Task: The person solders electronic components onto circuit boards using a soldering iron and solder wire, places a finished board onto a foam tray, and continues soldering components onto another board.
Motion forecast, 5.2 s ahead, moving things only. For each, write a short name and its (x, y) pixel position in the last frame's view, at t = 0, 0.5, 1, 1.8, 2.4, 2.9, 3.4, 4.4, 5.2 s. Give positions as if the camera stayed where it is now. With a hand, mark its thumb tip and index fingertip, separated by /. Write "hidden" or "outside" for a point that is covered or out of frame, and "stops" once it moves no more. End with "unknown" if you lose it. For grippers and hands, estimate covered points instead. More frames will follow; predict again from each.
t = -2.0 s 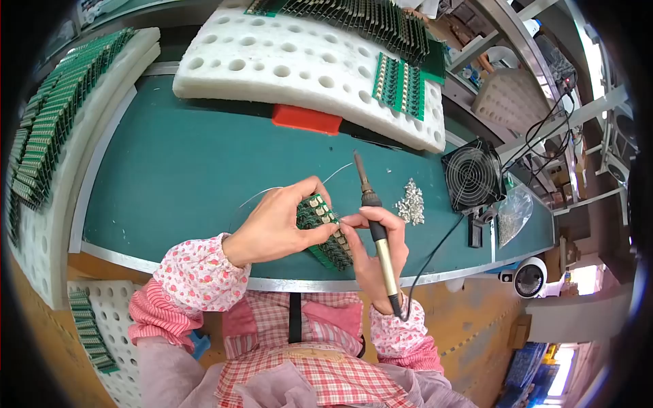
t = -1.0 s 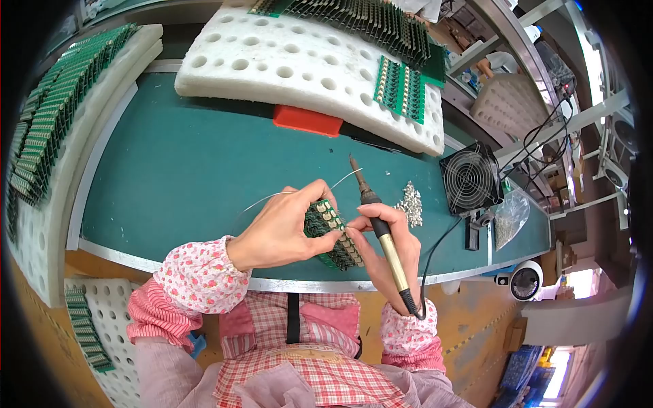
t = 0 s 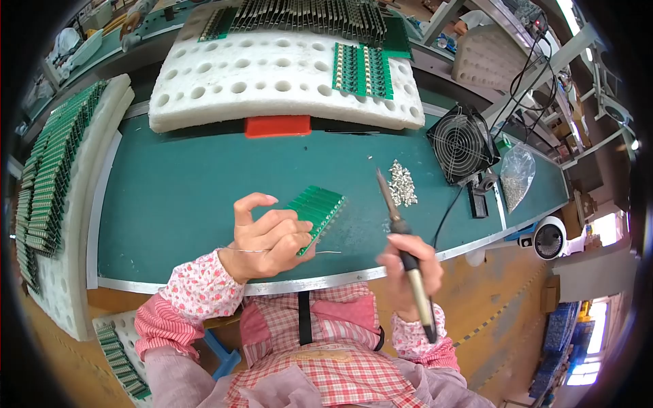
soldering iron: (407, 255) (414, 289) (412, 293) (399, 276) (398, 281) (388, 283) (385, 220) (383, 250) (348, 242)
green circuit board panel: (314, 214) (302, 206) (301, 207) (310, 218) (310, 218) (310, 217) (318, 225) (340, 207) (311, 228)
thin solder wire: (263, 251) (270, 246) (267, 245) (271, 270) (269, 270) (270, 269) (251, 230) (235, 201) (261, 242)
left hand: (307, 235)/(302, 240) (299, 227)/(298, 233) (303, 227)/(294, 235) (309, 248)/(302, 260) (306, 250)/(305, 257) (306, 248)/(305, 256) (308, 231)/(302, 230) (267, 187)/(271, 203) (294, 256)/(287, 256)
right hand: (374, 257)/(394, 237) (421, 301)/(421, 283) (409, 299)/(413, 284) (368, 265)/(372, 264) (370, 267)/(373, 265) (362, 270)/(363, 264) (354, 233)/(379, 199) (367, 250)/(378, 241) (329, 257)/(334, 249)

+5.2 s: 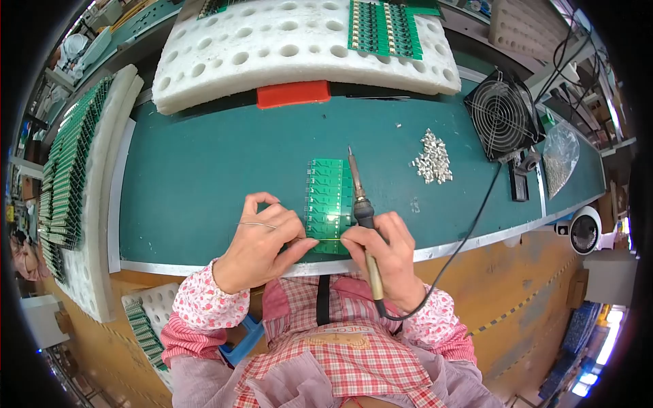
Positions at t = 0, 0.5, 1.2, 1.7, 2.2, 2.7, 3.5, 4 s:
soldering iron: (366, 226) (394, 176) (378, 180) (369, 190) (376, 187) (372, 182) stops
thin solder wire: (267, 225) (249, 158) (258, 170) (260, 173) (256, 169) stops
left hand: (305, 240)/(296, 240) (292, 164)/(284, 174) (293, 176)/(276, 184) (295, 178)/(281, 185) (293, 174)/(279, 182) (295, 174)/(285, 179) (296, 171)/(286, 177) (298, 170)/(288, 174)
right hand: (344, 242)/(349, 234) (394, 162)/(388, 164) (371, 172)/(372, 173) (356, 189)/(363, 183) (370, 181)/(371, 177) (368, 176)/(369, 174) stops

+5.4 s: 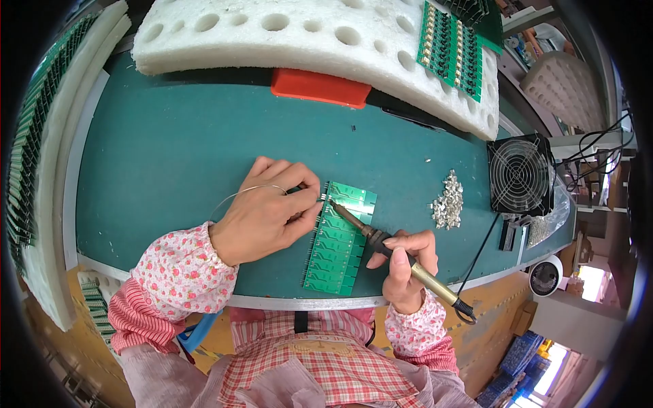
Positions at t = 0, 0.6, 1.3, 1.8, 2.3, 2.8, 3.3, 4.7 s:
left hand: (311, 209)/(300, 210) (311, 208)/(296, 213) (313, 207)/(302, 210) (315, 207)/(304, 208) (306, 207)/(299, 208) (303, 223)/(299, 218) (308, 225)/(305, 217) (311, 221)/(305, 216)

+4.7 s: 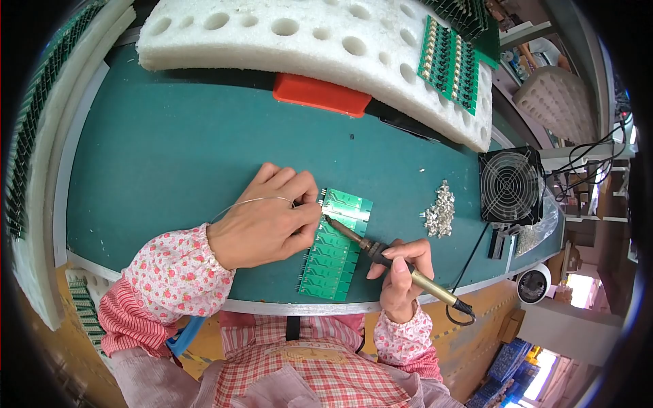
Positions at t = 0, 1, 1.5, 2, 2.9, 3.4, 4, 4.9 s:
soldering iron: (395, 263) (406, 267) (377, 276) (396, 278) (384, 286) (389, 283) stops
thin solder wire: (263, 199) (268, 199) (253, 261) (253, 198) stops
left hand: (309, 226)/(303, 222) (308, 229)/(303, 224) (301, 279)/(287, 280) (292, 241)/(267, 246) (301, 238)/(285, 239) (299, 240)/(276, 245) (303, 238)/(286, 241) (307, 236)/(286, 242)
right hand: (395, 257)/(390, 252) (394, 263)/(393, 255) (349, 278)/(359, 274) (396, 268)/(391, 264) (373, 280)/(378, 274) (384, 276)/(384, 270) (383, 272)/(384, 266) (379, 272)/(380, 265)

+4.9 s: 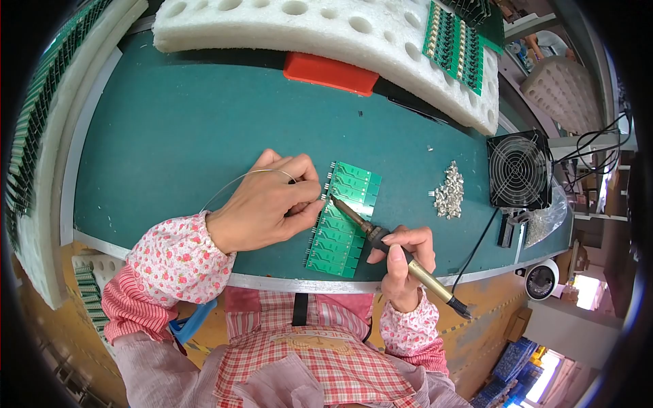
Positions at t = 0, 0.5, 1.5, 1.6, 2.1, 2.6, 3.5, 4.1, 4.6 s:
soldering iron: (396, 252) (408, 261) (391, 270) (392, 270) (400, 266) (400, 255) (403, 256) (397, 257) (403, 266)
thin solder wire: (260, 170) (259, 168) (262, 176) (261, 176) (259, 175) (261, 176) (257, 173) (261, 179) (277, 202)
left hand: (316, 207)/(294, 211) (305, 212)/(287, 215) (311, 221)/(300, 218) (308, 221)/(294, 220) (313, 220)/(301, 218) (310, 220)/(298, 216) (315, 215)/(304, 212) (312, 221)/(307, 215) (310, 237)/(306, 231)
right hand: (389, 245)/(389, 238) (413, 255)/(410, 249) (383, 262)/(386, 257) (383, 263)/(386, 258) (397, 257)/(394, 252) (400, 247)/(395, 244) (404, 250)/(399, 243) (395, 250)/(391, 244) (390, 261)/(390, 252)

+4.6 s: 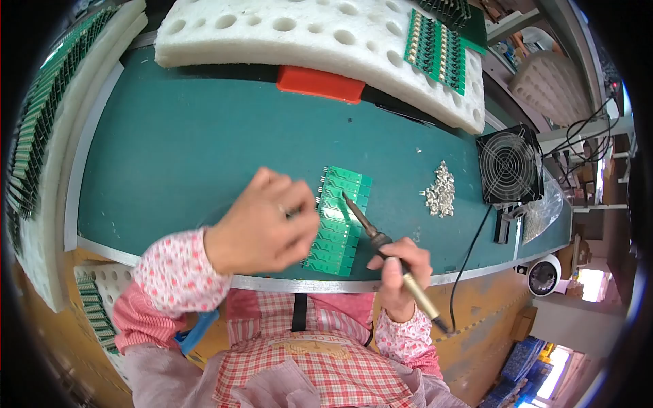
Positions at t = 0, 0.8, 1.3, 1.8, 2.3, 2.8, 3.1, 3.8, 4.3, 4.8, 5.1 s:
soldering iron: (396, 260) (396, 264) (386, 269) (377, 281) (374, 282) (384, 274) (385, 269) (385, 268) (385, 268) (392, 276) (387, 283)
thin solder wire: (273, 204) (215, 199) (219, 201) (222, 204) (222, 203) (225, 203) (224, 203) (225, 203) (225, 203) (219, 211) (224, 212)
left hand: (305, 236)/(301, 230) (289, 238)/(267, 246) (290, 242)/(270, 251) (293, 246)/(272, 253) (293, 242)/(273, 249) (295, 242)/(274, 251) (298, 240)/(277, 248) (299, 238)/(279, 246) (298, 236)/(279, 245) (289, 244)/(269, 255) (294, 251)/(275, 258)
right hand: (383, 256)/(382, 248) (398, 253)/(391, 253) (380, 257)/(381, 258) (370, 274)/(372, 267) (366, 276)/(367, 269) (372, 265)/(377, 262) (377, 258)/(380, 258) (378, 257)/(379, 255) (374, 259)/(377, 256) (387, 270)/(385, 266) (383, 275)/(380, 270)

